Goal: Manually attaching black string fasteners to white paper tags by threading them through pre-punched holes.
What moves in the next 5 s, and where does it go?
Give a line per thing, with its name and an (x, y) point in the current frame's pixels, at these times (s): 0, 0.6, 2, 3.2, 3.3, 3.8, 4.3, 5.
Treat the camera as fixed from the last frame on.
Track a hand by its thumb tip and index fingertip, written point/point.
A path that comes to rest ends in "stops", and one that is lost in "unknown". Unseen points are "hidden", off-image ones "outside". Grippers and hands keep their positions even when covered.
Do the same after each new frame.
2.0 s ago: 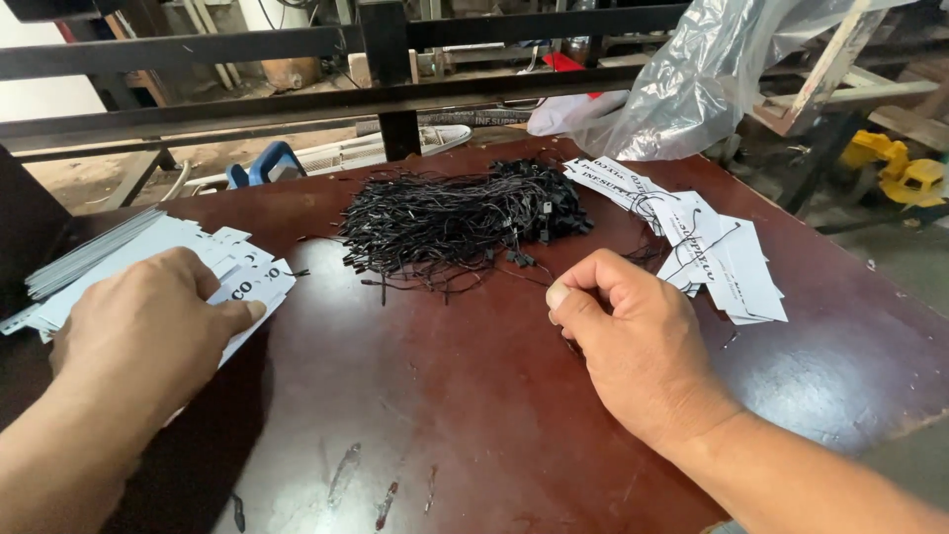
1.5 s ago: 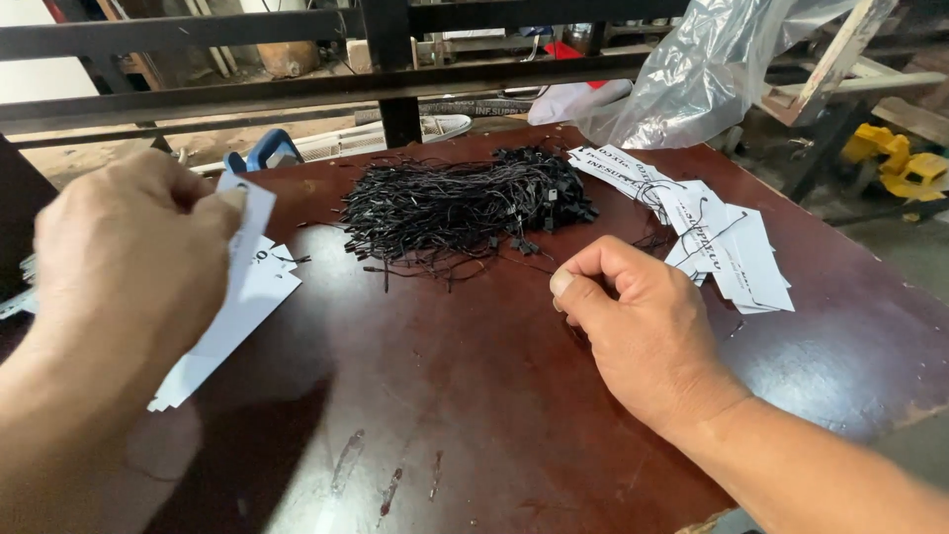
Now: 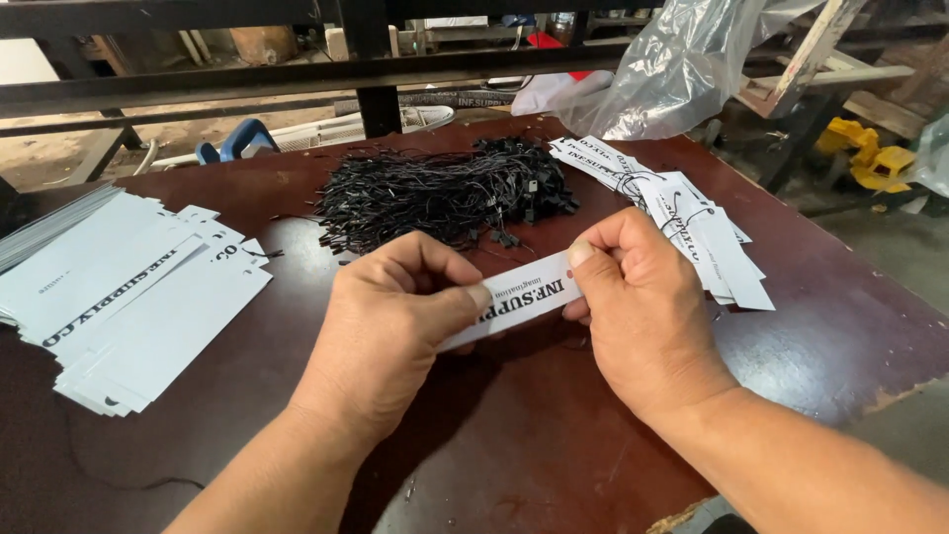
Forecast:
white printed paper tag: (512, 297) (531, 289) (543, 334) (517, 344) (516, 344) (517, 352) (514, 351) (506, 348)
black string fastener: (575, 270) (583, 246) (552, 269) (539, 268) (538, 268) (534, 276) stops
left hand: (488, 290)/(472, 290) (544, 303)/(578, 247) (529, 287)/(537, 276) (527, 276)/(541, 280) (529, 273)/(544, 281) (532, 282)/(545, 289) (530, 280)/(536, 293) (518, 280)/(523, 294)
right hand: (581, 248)/(578, 270) (597, 230)/(589, 246) (542, 263)/(540, 277) (545, 268)/(544, 282) (550, 268)/(542, 278) (537, 272)/(537, 281) (541, 273)/(541, 288) (538, 276)/(533, 286)

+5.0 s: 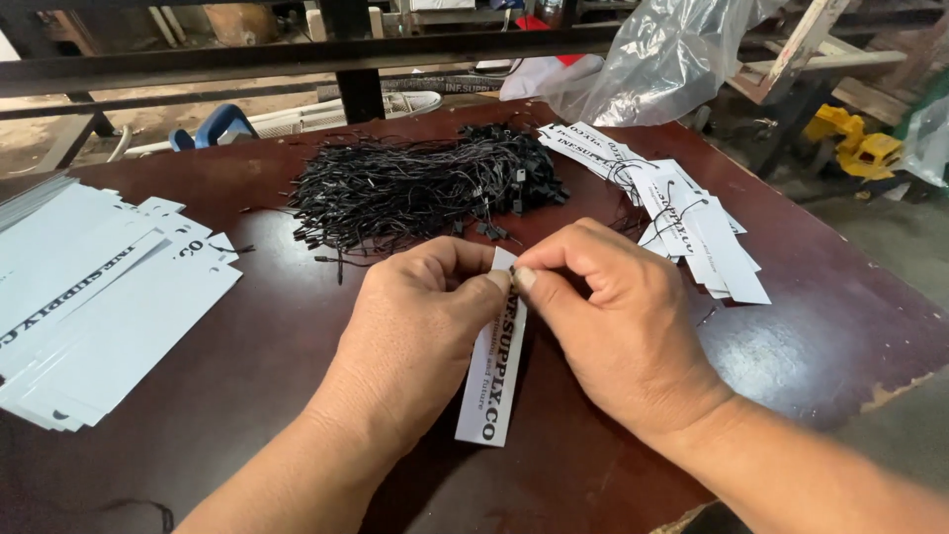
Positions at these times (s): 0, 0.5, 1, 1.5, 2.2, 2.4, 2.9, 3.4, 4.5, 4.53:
white printed paper tag: (492, 350) (524, 333) (504, 333) (493, 356) (490, 354) (497, 356) (514, 333) (524, 341) (544, 338) (547, 339)
black string fastener: (515, 273) (531, 261) (533, 280) (512, 276) (508, 280) (512, 278) (527, 264) (531, 272) (519, 269) (518, 278)
left hand: (505, 278)/(510, 292) (526, 275)/(533, 255) (523, 277)/(519, 282) (505, 280)/(505, 299) (499, 271)/(499, 297) (499, 275)/(501, 301) (503, 302)/(505, 213) (530, 294)/(527, 252) (503, 263)/(500, 285) (502, 261)/(499, 285)
right hand: (526, 273)/(521, 284) (550, 255)/(546, 277) (541, 276)/(534, 299) (525, 279)/(517, 276) (514, 296)/(515, 290) (523, 282)/(527, 293) (542, 262)/(554, 293) (543, 261)/(558, 294) (528, 274)/(518, 286) (536, 279)/(518, 283)

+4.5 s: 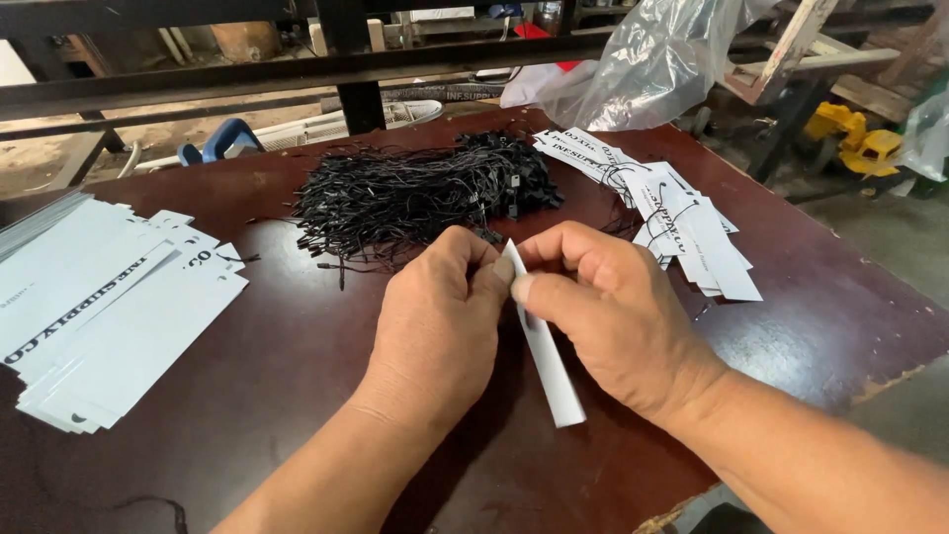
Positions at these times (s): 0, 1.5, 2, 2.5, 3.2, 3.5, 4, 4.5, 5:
white printed paper tag: (543, 338) hidden (712, 206) stops
black string fastener: (513, 279) hidden (679, 194) stops
black string fastener: hidden hidden hidden (499, 252) (548, 242) (564, 227) (531, 226) (492, 253) (501, 264)
left hand: (495, 263)/(493, 285) (470, 281)/(465, 299) (378, 246)/(385, 248) (418, 263)/(424, 267) (504, 243)/(495, 191) (510, 220)/(501, 227) (438, 187)/(440, 189) (389, 225)/(392, 239) (488, 285)/(488, 237)
right hand: (527, 279)/(510, 283) (727, 172)/(716, 148) (549, 238)/(525, 225) (515, 229)/(506, 243) (548, 234)/(550, 220) (589, 232)/(579, 223) (593, 245)/(571, 246) (595, 247)/(574, 244) (533, 277)/(509, 233)

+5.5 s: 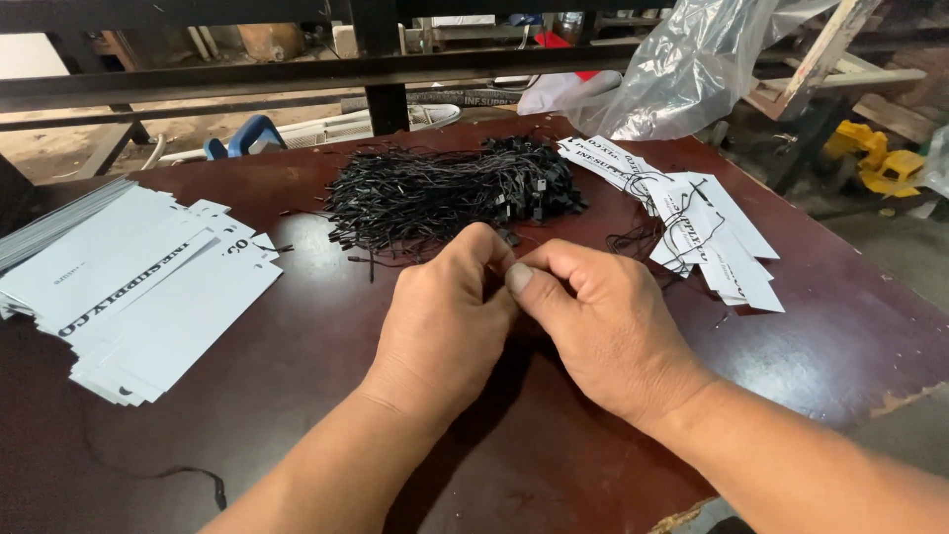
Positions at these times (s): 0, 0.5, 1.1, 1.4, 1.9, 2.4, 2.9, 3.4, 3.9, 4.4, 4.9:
black string fastener: (512, 270) (507, 275) (531, 276) (530, 272) (529, 265) (528, 269) (527, 268) (528, 270) (542, 259) (537, 270) (531, 274)
white printed paper tag: hidden hidden hidden hidden hidden hidden (204, 243) (287, 248) (532, 327) (525, 323) (443, 290)
left hand: (514, 279)/(505, 291) (499, 265)/(500, 253) (489, 248)/(488, 215) (518, 335)/(586, 336) (364, 248)/(357, 217) (219, 286)/(184, 280) (194, 213)/(190, 221) (279, 212)/(288, 225) (527, 281)/(542, 266) (526, 287)/(542, 260) (423, 256)/(450, 237)
right hand: (517, 276)/(513, 300) (515, 296)/(499, 277) (547, 261)/(546, 284) (526, 279)/(543, 289) (537, 266)/(535, 281) (537, 266)/(532, 284) (536, 267)/(534, 285) (534, 268)/(533, 286) (546, 264)/(541, 278) stops

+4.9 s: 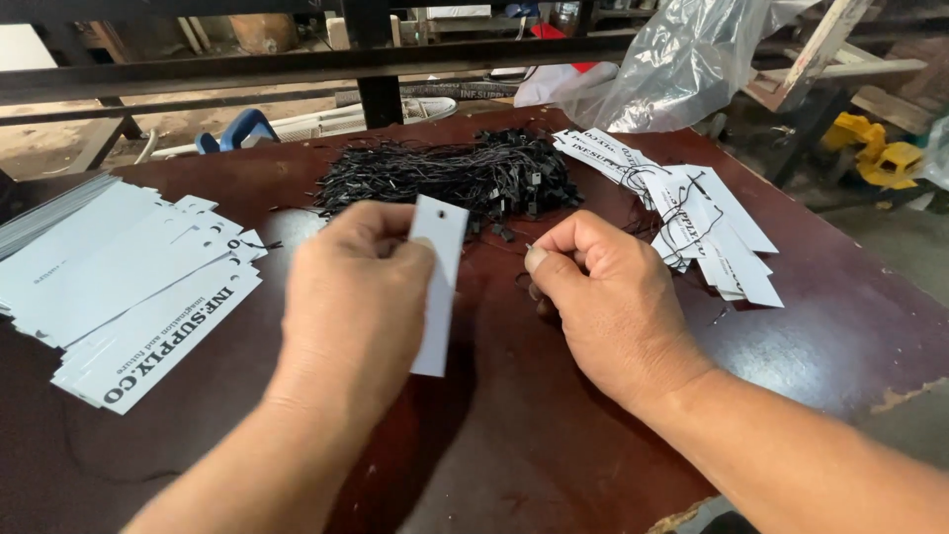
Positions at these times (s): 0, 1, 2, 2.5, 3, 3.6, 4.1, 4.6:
black string fastener: (526, 270) (551, 263) (587, 270) (582, 257) (569, 254) (564, 259) (619, 179) (738, 98)
white printed paper tag: (436, 286) (506, 261) (550, 305) (580, 326) (564, 327) (585, 324) (657, 228) (770, 134)
left hand: (415, 252)/(443, 232) (481, 227)/(503, 217) (554, 276)/(585, 249) (556, 259)/(557, 270) (547, 247)/(536, 271) (540, 253)/(528, 269) (485, 244)/(497, 265) (497, 246)/(499, 273)
right hand: (537, 258)/(534, 280) (560, 227)/(553, 241) (575, 248)/(586, 273) (571, 247)/(565, 286) (563, 255)/(571, 281) (580, 278)/(546, 285) (668, 185)/(652, 190) (788, 98)/(792, 68)

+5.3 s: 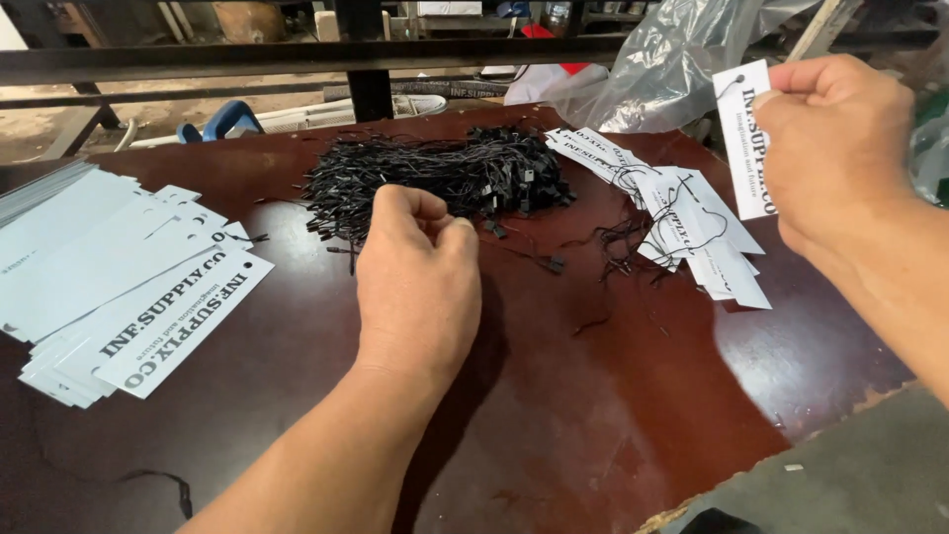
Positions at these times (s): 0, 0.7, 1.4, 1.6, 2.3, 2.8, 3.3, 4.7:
black string fastener: (712, 111) (652, 177) stops
white printed paper tag: (746, 141) (732, 173) (717, 207) stops
black string fastener: hidden hidden (523, 262) (531, 262) (558, 235) (555, 211) (530, 259) (541, 266)
left hand: (447, 231)/(444, 223) (434, 241)/(448, 224) (462, 250)/(474, 244) (502, 274)/(515, 252) (486, 252)/(491, 255) (446, 219)/(456, 216) (507, 261)/(520, 211) (522, 264)/(536, 241)
right hand: (764, 101)/(763, 80) (645, 168)/(636, 153) (554, 270)/(560, 271) (552, 274)/(573, 276) (634, 221)/(634, 206) (681, 207)/(663, 203) (569, 251)/(557, 219) (553, 276)/(537, 263)

